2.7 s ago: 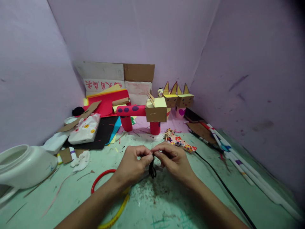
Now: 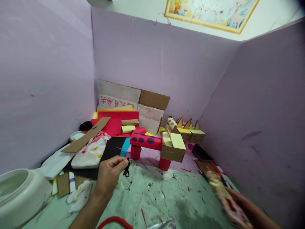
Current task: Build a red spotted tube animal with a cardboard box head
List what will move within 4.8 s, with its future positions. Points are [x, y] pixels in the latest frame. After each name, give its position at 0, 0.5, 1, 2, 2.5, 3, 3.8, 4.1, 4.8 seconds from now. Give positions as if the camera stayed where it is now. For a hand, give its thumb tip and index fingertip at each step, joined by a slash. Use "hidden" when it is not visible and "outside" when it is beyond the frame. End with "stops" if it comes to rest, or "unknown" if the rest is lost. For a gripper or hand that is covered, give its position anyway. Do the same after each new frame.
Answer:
black yarn tassel: [126, 169] [124, 169] [124, 169] [123, 169] [124, 168] [125, 152] [125, 130] [129, 130] [133, 129]
floral patterned glue gun: [225, 197] [176, 126] [154, 130] [149, 131] [155, 122] [168, 152] [186, 193] stops
left hand: [129, 160]/[128, 165] [129, 167]/[130, 175] [127, 166]/[129, 174] [126, 165]/[129, 173] [127, 165]/[130, 171] [125, 161]/[127, 165] [127, 130]/[129, 134] [126, 131]/[130, 135] [128, 130]/[131, 134]
right hand: [234, 211]/[220, 188] [165, 145]/[171, 152] [142, 129]/[144, 140] [138, 130]/[145, 140] [144, 121]/[147, 133] unknown

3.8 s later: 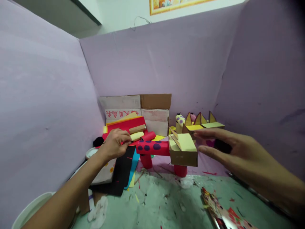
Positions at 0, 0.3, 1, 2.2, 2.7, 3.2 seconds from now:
black yarn tassel: [129, 141] [133, 141] [136, 139] stops
right hand: [197, 144]/[193, 132] [153, 128]/[151, 128] [146, 146]/[145, 140] [141, 141]/[142, 140] [141, 141]/[141, 140] [141, 140]/[141, 138]

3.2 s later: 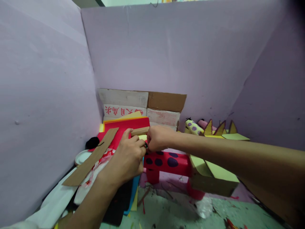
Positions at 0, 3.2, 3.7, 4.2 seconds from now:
black yarn tassel: [145, 146] [140, 151] stops
right hand: [152, 149]/[149, 145] outside/[301, 202] [193, 224]/[184, 198] outside

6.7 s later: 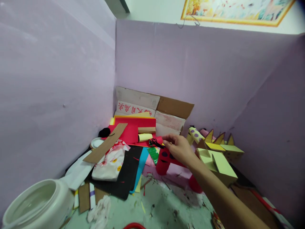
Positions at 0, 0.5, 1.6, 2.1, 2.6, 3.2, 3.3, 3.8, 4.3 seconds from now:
scissors with red and yellow handles: [135, 212] [129, 194] [145, 169] [149, 165] [150, 166] [150, 164] [150, 163] [145, 162] [146, 180]
right hand: [164, 142]/[160, 141] [163, 139]/[161, 138] [159, 145]/[157, 135] [160, 143]/[156, 135] [159, 144]/[157, 135] stops

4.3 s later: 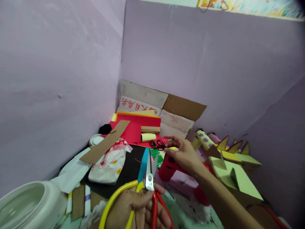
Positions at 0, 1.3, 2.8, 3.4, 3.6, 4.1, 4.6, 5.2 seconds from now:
scissors with red and yellow handles: [149, 188] [152, 171] [157, 184] [158, 180] [158, 176] [158, 164] [155, 166] [154, 167]
left hand: [153, 189]/[161, 191] [160, 166]/[169, 171] [168, 184]/[172, 176] [168, 180]/[173, 176] [165, 172]/[173, 173] [164, 165]/[171, 166] [159, 165]/[167, 165] [163, 162]/[167, 167]

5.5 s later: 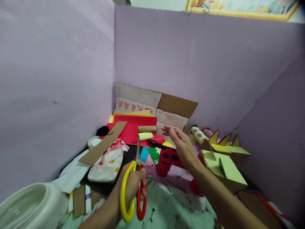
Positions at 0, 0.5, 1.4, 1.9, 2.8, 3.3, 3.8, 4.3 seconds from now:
black yarn tassel: [154, 143] [154, 143] [154, 143] [154, 143] [186, 118] [185, 123] [187, 123] [191, 123]
scissors with red and yellow handles: [137, 167] [130, 201] stops
red spotted tube animal with box head: [192, 164] [192, 164] [192, 164] [196, 164] [196, 144] [191, 147] [193, 148] [198, 151]
left hand: [148, 168]/[147, 166] [126, 218]/[126, 190] [163, 208]/[167, 207] [165, 214]/[172, 216] [160, 215]/[170, 216] [161, 218]/[172, 221] [162, 216]/[171, 220] [164, 215]/[171, 216]
right hand: [169, 128]/[163, 128] [287, 182]/[284, 169] [247, 186]/[243, 153] [242, 190]/[222, 153] [215, 160]/[221, 149] [196, 154]/[209, 152] [194, 159]/[213, 151] [214, 178]/[225, 156]

